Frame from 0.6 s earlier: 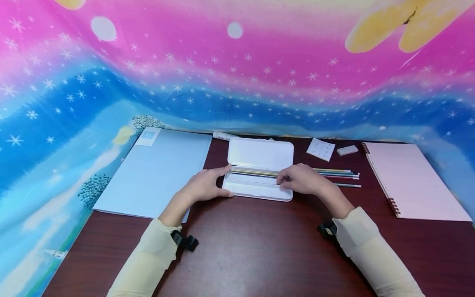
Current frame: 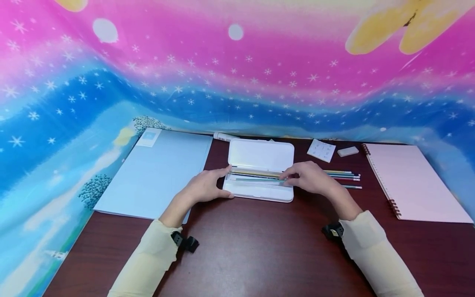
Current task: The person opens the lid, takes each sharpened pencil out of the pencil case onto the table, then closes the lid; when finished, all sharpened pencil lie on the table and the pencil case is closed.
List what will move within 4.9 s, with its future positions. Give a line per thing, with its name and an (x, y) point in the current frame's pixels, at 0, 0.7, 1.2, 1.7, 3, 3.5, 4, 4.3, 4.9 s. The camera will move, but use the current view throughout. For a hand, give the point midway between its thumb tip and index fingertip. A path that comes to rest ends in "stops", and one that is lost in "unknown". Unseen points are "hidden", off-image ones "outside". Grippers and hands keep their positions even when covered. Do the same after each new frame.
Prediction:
teal pencil: (263, 182) (281, 176) (301, 175) (321, 175) (329, 180) stops
right hand: (278, 181) (299, 176) (315, 175) (337, 177) (350, 184) (350, 180) (340, 182) (340, 183) (316, 170)

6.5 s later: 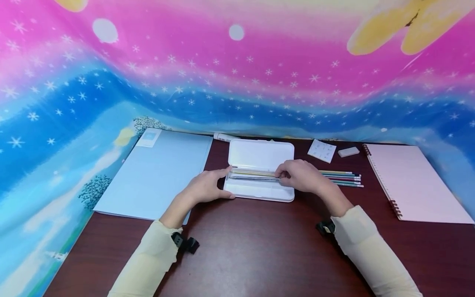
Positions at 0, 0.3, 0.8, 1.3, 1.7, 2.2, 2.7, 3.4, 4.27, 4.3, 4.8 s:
dark navy pencil: (260, 178) (265, 179) (272, 176) (295, 175) (309, 177) (324, 176) (331, 182) stops
right hand: (274, 179) (279, 177) (292, 173) (313, 173) (324, 175) (344, 178) (350, 184) (348, 186) (325, 171) (323, 170) (281, 171)

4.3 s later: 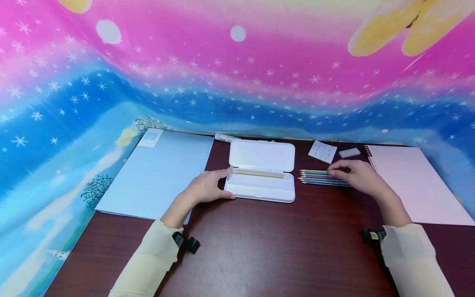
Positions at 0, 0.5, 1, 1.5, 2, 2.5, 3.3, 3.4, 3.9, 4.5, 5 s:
yellow pencil: (261, 175) (261, 175) (261, 174) (261, 182) (261, 184) (264, 182) (292, 178) (298, 178) (325, 182) (334, 186) (333, 188)
right hand: (324, 171) (282, 172) (277, 177) (275, 181) (275, 185) (279, 184) (311, 176) (316, 176) (339, 182) (351, 187) (351, 189)

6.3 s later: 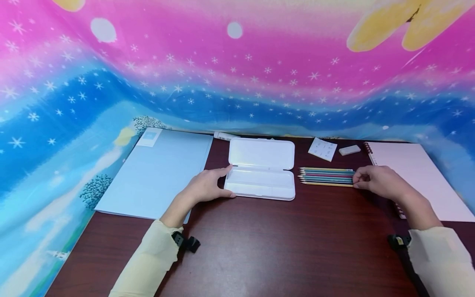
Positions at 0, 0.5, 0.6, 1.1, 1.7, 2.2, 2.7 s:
white hinged pencil case: (260, 168) (260, 168) (260, 168) (260, 169) (261, 173) (260, 175) (260, 179)
right hand: (349, 184) (323, 165) (314, 161) (289, 151) (290, 153) (287, 157) (283, 172)

